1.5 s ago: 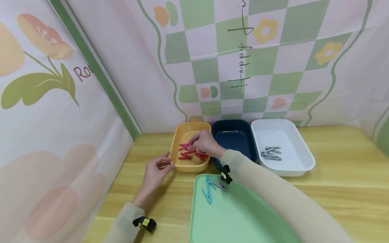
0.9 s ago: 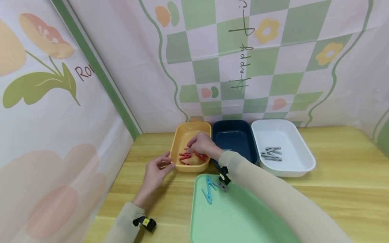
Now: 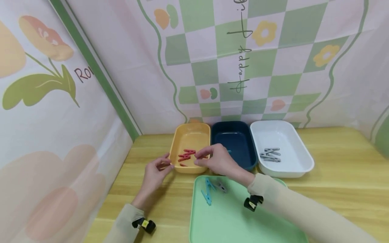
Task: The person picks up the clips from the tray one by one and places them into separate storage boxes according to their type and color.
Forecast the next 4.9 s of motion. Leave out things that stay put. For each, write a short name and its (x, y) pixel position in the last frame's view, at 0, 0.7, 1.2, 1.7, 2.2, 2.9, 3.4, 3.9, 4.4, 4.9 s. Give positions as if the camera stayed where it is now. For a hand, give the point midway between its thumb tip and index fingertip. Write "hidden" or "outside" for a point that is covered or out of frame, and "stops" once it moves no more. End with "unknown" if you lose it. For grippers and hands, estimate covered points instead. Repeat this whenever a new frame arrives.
gray clip: (221, 187) (221, 187) (221, 187) (221, 187) (221, 187) (222, 189) (222, 185) (228, 178) (239, 171) (256, 157)
right hand: (203, 160) (226, 178) (233, 186) (232, 189) (231, 189) (232, 191) (233, 187) (239, 180) (251, 173) (269, 159)

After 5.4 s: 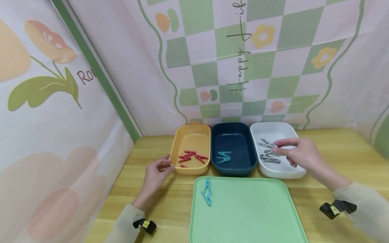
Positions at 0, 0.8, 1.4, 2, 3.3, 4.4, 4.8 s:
right hand: (280, 148) (280, 140) (276, 143) (277, 142) (254, 188) (228, 193) (220, 198)

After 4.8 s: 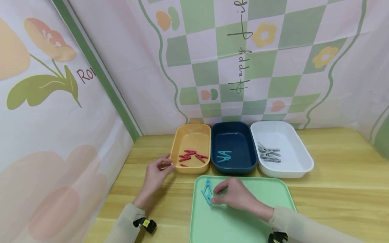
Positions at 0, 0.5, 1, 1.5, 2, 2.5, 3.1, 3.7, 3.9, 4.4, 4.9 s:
light blue clip: (208, 198) (207, 196) (208, 197) (217, 197) (216, 197) (216, 197) (219, 195) (224, 186) (225, 182) (229, 162) (229, 145)
right hand: (220, 197) (218, 198) (221, 199) (231, 197) (231, 198) (229, 199) (232, 194) (237, 187) (238, 182) (243, 162) (243, 145)

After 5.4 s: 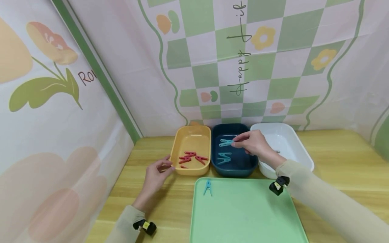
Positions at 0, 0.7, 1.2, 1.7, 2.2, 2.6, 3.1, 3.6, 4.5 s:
right hand: (240, 143) (239, 142) (240, 140) (240, 147) (243, 169) (241, 182) (230, 186) (222, 186) (216, 188)

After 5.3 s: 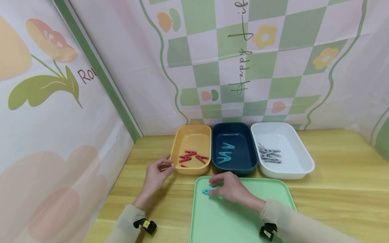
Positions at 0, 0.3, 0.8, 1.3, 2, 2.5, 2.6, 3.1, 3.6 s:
light blue clip: (207, 192) (210, 192) (213, 191) (217, 189) (226, 175) (232, 154) (233, 150) (232, 145) (233, 147)
right hand: (218, 189) (220, 194) (224, 192) (230, 189) (239, 174) (245, 153) (246, 150) (245, 146) (245, 146)

